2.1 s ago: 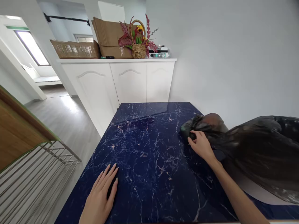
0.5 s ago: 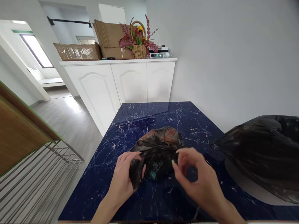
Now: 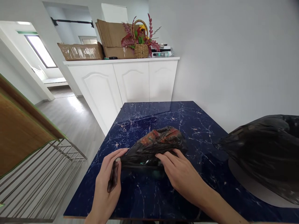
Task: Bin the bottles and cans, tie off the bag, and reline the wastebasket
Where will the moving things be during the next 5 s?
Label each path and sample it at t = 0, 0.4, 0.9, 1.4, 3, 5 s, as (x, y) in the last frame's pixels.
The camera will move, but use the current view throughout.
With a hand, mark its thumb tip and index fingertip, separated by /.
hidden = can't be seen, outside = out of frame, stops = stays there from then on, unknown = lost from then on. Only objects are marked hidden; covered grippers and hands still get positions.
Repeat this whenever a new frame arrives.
small black plastic bag: (152, 149) (159, 150) (162, 153) (166, 149) (160, 153) (163, 152)
clear bottle with teal cap: hidden hidden (153, 157) (153, 157) hidden (111, 124)
clear bottle with teal cap: hidden hidden (168, 162) (168, 162) (168, 162) (126, 156)
left hand: (121, 162)/(127, 150) (161, 192)/(165, 179) (143, 164)/(136, 148) (145, 161)/(148, 148) unknown
right hand: (170, 164)/(154, 156) (170, 176)/(155, 157) (176, 175)/(171, 139) (178, 165)/(167, 147) (178, 144)/(174, 138) (177, 144)/(173, 135)

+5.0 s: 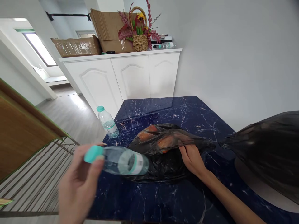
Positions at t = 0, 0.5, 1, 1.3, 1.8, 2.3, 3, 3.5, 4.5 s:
clear bottle with teal cap: (121, 161) (97, 137) (100, 133) stops
orange soda can: (167, 143) (167, 143) (167, 143) (167, 145) (169, 147) (172, 151) (128, 159) (93, 155) (93, 153)
left hand: (113, 156)/(113, 151) (89, 123)/(87, 121) (99, 124)/(91, 118) (100, 136)/(80, 125) (157, 186)/(159, 177) (161, 162)/(157, 148) (127, 159)/(122, 147) (94, 149)/(87, 145) (150, 142)/(147, 135)
right hand: (179, 144)/(175, 134) (171, 151)/(171, 134) (170, 151)/(168, 136) (166, 157)/(165, 139) (167, 155)/(168, 140) (167, 154)/(167, 140) (165, 168)/(161, 146) (165, 161)/(159, 149) (175, 147)/(172, 131)

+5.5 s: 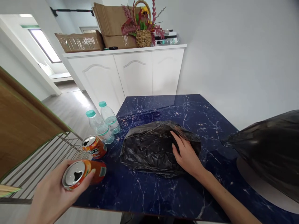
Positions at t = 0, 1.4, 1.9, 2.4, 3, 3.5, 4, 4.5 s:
small black plastic bag: (158, 148) (159, 150) (183, 156) (157, 176) (155, 173) (157, 166) (158, 169) (180, 170)
orange soda can: (85, 174) (82, 163) stops
left hand: (92, 169)/(81, 165) (126, 160)/(123, 150) (115, 155)/(117, 153) (108, 194)/(112, 191) (156, 142)/(155, 133) (154, 138)/(152, 128) (146, 147)/(148, 137) (138, 206)/(146, 170)
right hand: (173, 145)/(171, 131) (177, 145)/(177, 128) unknown

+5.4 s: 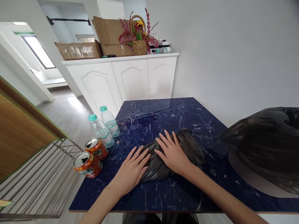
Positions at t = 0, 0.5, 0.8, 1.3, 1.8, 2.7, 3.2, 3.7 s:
small black plastic bag: (168, 157) (166, 152) (161, 151) (157, 156) (160, 169) (164, 159) (169, 168) (173, 164)
left hand: (147, 167)/(152, 156) (144, 167)/(148, 152) (136, 168)/(141, 153) (128, 207)/(131, 174) (137, 208)/(141, 188) (156, 183)/(160, 160) (154, 167)/(152, 171) (162, 168)/(170, 155)
right hand: (156, 151)/(155, 139) (148, 157)/(144, 144) (159, 152)/(156, 141) (166, 167)/(160, 148) (157, 169)/(149, 170) (167, 186)/(159, 158) (184, 167)/(177, 154) (164, 173)/(159, 154)

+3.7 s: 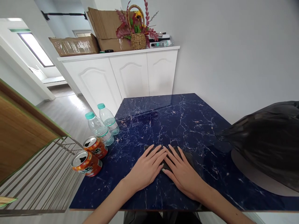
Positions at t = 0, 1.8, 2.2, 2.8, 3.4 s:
small black plastic bag: (173, 163) (182, 135) (191, 131) (205, 124) (203, 127)
left hand: (162, 166)/(171, 153) (142, 172)/(142, 157) (142, 171)/(142, 157) (142, 170)/(143, 156) (142, 169)/(144, 155)
right hand: (164, 171)/(159, 152) (195, 127)/(193, 122) unknown

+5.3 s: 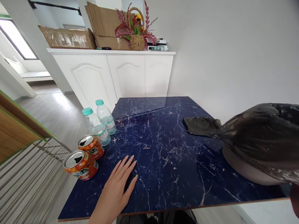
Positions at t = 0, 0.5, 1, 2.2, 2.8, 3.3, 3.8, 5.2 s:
clear bottle with teal cap: (106, 118) (106, 118) (106, 118) (106, 118) (107, 122) (125, 85) (187, 113) hidden
clear bottle with teal cap: (97, 127) (97, 127) (97, 127) (97, 127) (97, 127) (97, 127) (97, 127) (105, 102)
wastebasket with black liner: hidden hidden (196, 136) (178, 137) (173, 137) stops
left hand: (135, 179)/(138, 160) (135, 179)/(138, 160) (135, 180)/(138, 161) (134, 179)/(138, 164) (110, 103)/(102, 99) (123, 69)/(116, 58) (220, 99)/(203, 86) (94, 87)/(89, 76)

